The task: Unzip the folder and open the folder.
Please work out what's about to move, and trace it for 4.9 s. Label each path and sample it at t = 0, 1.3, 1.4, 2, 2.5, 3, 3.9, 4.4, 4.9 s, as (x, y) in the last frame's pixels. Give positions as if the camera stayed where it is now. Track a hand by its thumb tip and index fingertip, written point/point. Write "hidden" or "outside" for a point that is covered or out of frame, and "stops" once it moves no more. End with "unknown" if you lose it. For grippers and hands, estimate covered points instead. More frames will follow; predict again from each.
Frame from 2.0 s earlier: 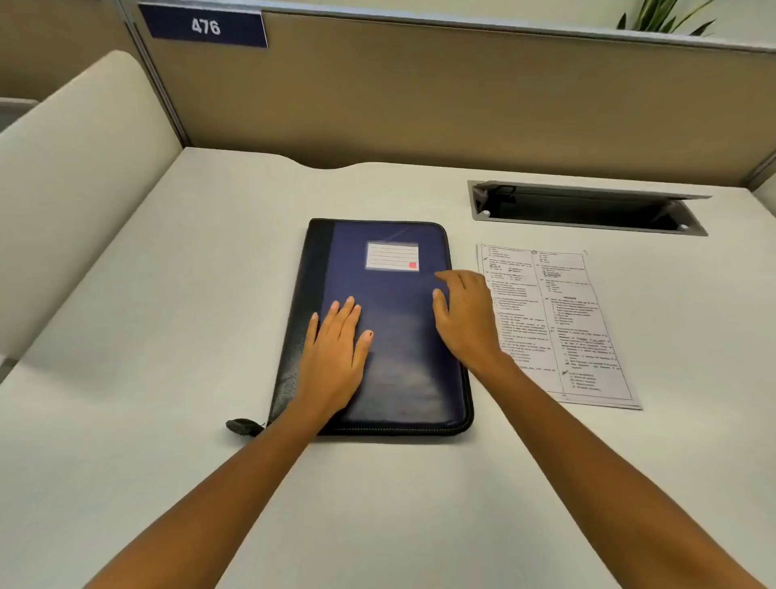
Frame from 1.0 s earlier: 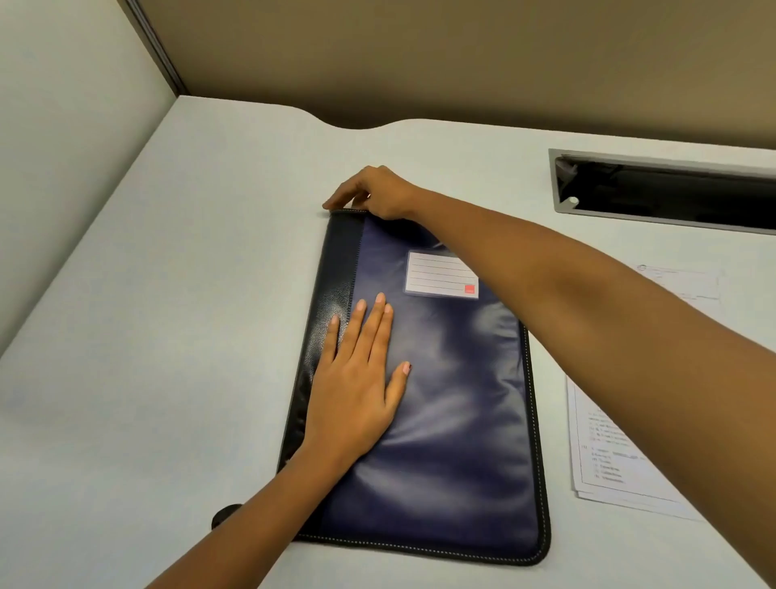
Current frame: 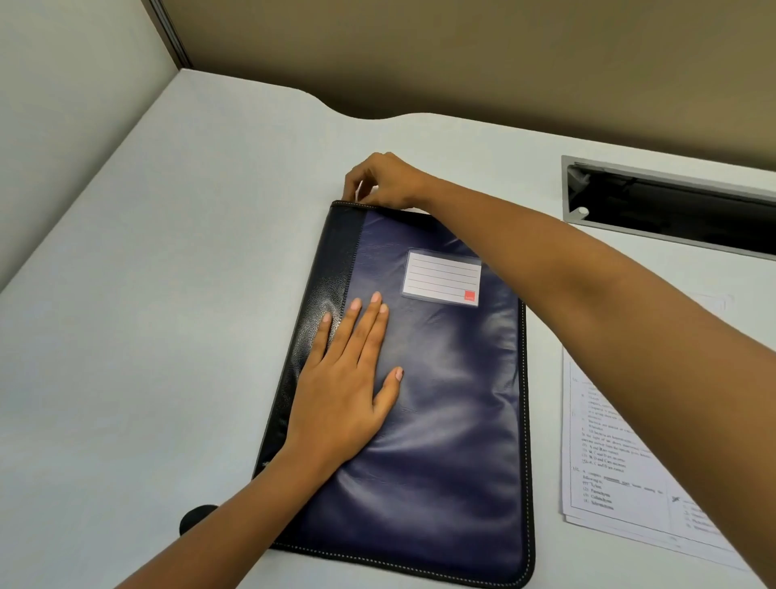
navy zip folder: (406, 389) (408, 388) (405, 388) (405, 380) (408, 383) (411, 388) (410, 388) (411, 394) (417, 406)
left hand: (395, 365)/(380, 306) (394, 365)/(377, 305) (394, 365)/(376, 305) (394, 364)/(377, 304) (400, 368)/(384, 307) (399, 371)/(385, 308) (399, 366)/(385, 305) (399, 366)/(384, 305) (370, 511)/(366, 419)
right hand: (363, 207)/(350, 208) (480, 217)/(477, 214) (511, 223)/(505, 221) (535, 297)/(536, 290) (549, 385)/(546, 379) (542, 398)/(542, 391) (548, 451)/(545, 445) (535, 586)/(533, 582) (535, 581)/(538, 578)

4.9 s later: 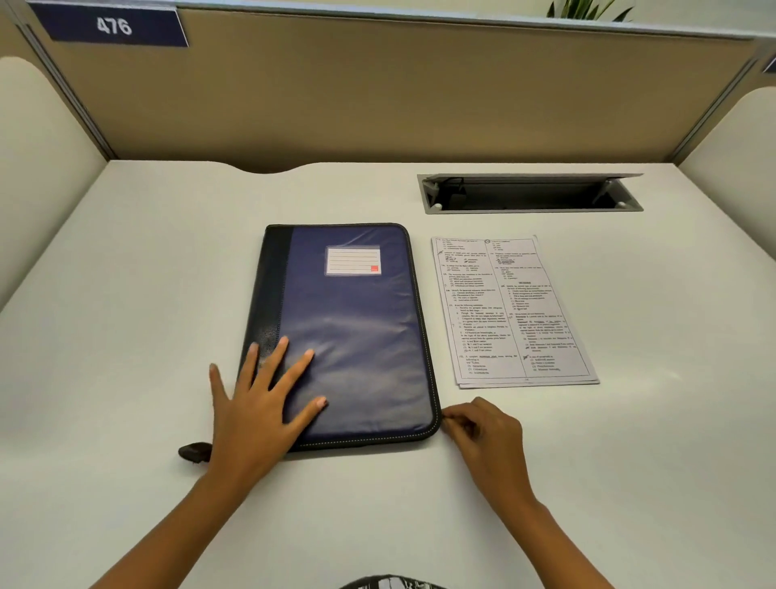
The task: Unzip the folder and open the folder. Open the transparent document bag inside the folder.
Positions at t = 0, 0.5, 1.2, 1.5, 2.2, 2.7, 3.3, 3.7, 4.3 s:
navy zip folder: (339, 332) (340, 332) (338, 334) (339, 334) (341, 337) (339, 342) (332, 341) (278, 347) (241, 350)
left hand: (321, 404)/(307, 352) (324, 447)/(287, 369) (276, 446)/(239, 387) (268, 444)/(241, 404) (252, 433)/(233, 427) (266, 441)/(237, 400) (301, 436)/(285, 385) (169, 426)/(199, 464) (107, 458)/(140, 454)
right hand: (444, 424)/(443, 417) (446, 428)/(444, 425) (427, 456)/(423, 449) (388, 460)/(384, 456) (239, 480)/(234, 479) (343, 446)/(332, 433) (427, 391)/(433, 370) (347, 413)/(334, 396) (356, 429)/(359, 384)

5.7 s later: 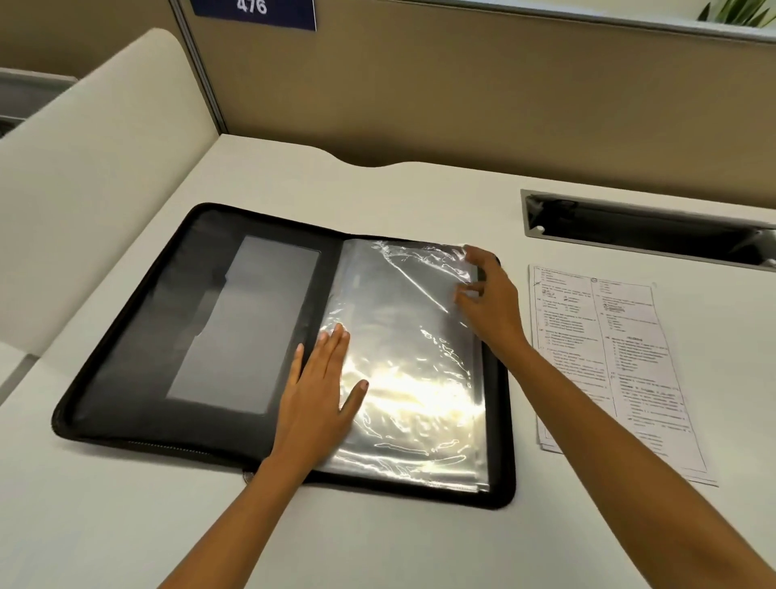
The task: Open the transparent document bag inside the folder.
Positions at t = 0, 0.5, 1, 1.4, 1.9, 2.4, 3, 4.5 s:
left hand: (365, 380)/(345, 332) (383, 364)/(365, 321) (278, 339)/(282, 327) (212, 351)/(217, 334) (340, 373)/(315, 329) (324, 377)/(302, 334) (304, 346)/(309, 334) (388, 411)/(369, 356)
right hand: (458, 293)/(467, 250) (452, 344)/(398, 343) (380, 366)/(321, 379) (338, 403)/(326, 386) (422, 339)/(428, 307) (420, 310)/(424, 283) (380, 364)/(362, 367) (482, 321)/(497, 286)

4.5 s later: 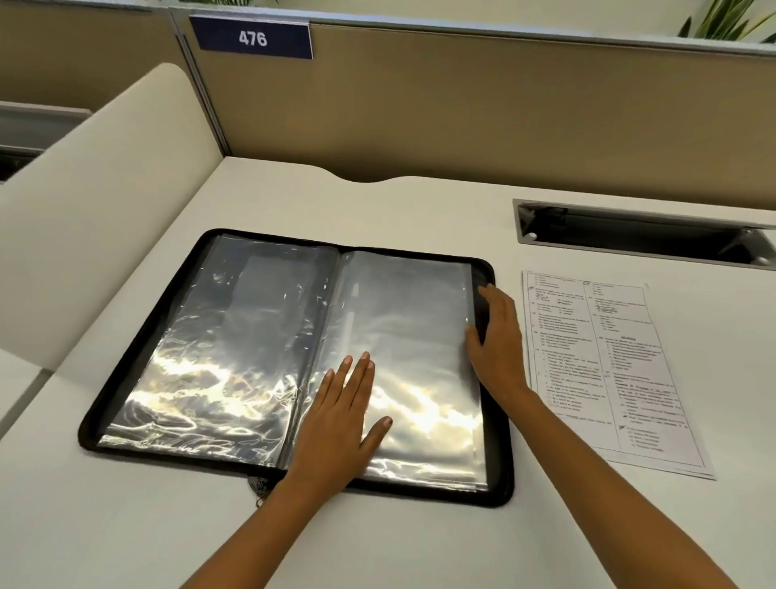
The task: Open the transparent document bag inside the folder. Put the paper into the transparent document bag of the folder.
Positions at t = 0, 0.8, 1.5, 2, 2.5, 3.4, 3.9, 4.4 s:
stack of printed papers: (604, 366) (603, 369) (616, 377) (651, 346) (730, 347) (732, 359) (722, 359) (567, 331)
left hand: (387, 414)/(368, 361) (541, 431)/(528, 372) (544, 436)/(526, 374) (554, 332)/(567, 328) (634, 299)/(642, 293) (614, 342)/(629, 341) (593, 360)/(611, 358) (479, 309)/(488, 306)
right hand: (477, 325)/(490, 290) (623, 400)/(702, 410) (675, 421)/(684, 402) (688, 419)/(707, 398) (770, 378)/outside outside/(769, 405) (756, 422)/(752, 412) (697, 281)/(696, 270)

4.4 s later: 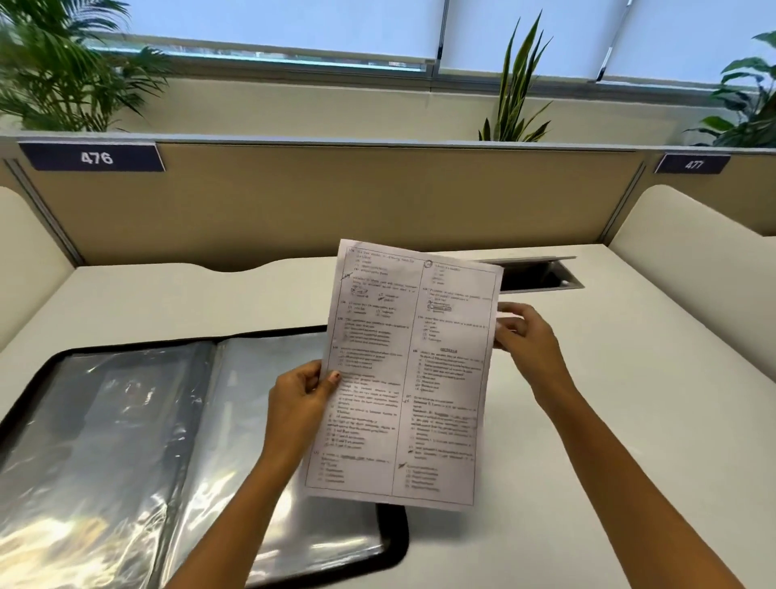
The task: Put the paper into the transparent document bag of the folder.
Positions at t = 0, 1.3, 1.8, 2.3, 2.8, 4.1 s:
stack of printed papers: (406, 374) (337, 275) (333, 277) (319, 270) (325, 268) (322, 278)
transparent document sleeve: (267, 449) (267, 449) (287, 431) (287, 426) stops
left hand: (337, 372)/(343, 368) (284, 354)/(278, 328) (289, 354)/(283, 346) (294, 336)/(285, 323) (282, 336)/(289, 335) (275, 337)/(277, 324)
right hand: (492, 312)/(492, 303) (392, 293)/(392, 290) (386, 301)/(385, 298) (375, 303)/(374, 299) (379, 300)/(379, 296) (378, 266)/(379, 263)

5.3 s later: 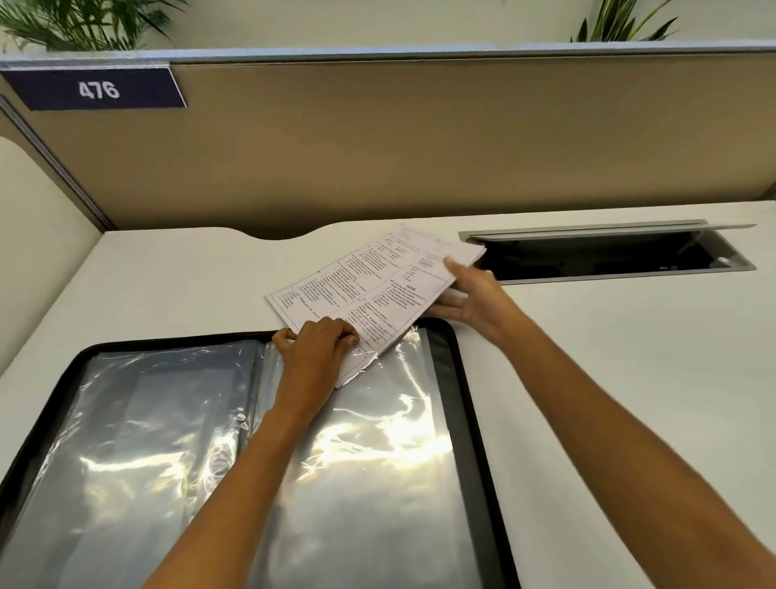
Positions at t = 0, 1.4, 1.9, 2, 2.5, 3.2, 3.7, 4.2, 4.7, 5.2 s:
stack of printed papers: (376, 295) (363, 273) (366, 270) (366, 274) (357, 290) (344, 326) (347, 341) (351, 356) (350, 356) (350, 382)
transparent document sleeve: (361, 459) (354, 459) (357, 456) (357, 456) (356, 457) (353, 462) (354, 463) (354, 466) (351, 470) (348, 473)
left hand: (347, 332)/(354, 340) (273, 336)/(283, 332) (260, 336)/(268, 322) (256, 338)/(264, 321) (265, 336)/(268, 323) (362, 392)/(347, 346) stops
right hand: (444, 264)/(434, 266) (409, 271)/(415, 236) (415, 270)/(419, 231) (416, 271)/(421, 231) (407, 276)/(405, 240) (394, 302)/(390, 274) (404, 291)/(403, 260) (405, 286)/(413, 267) (394, 283)/(384, 266) (378, 285)/(363, 277)

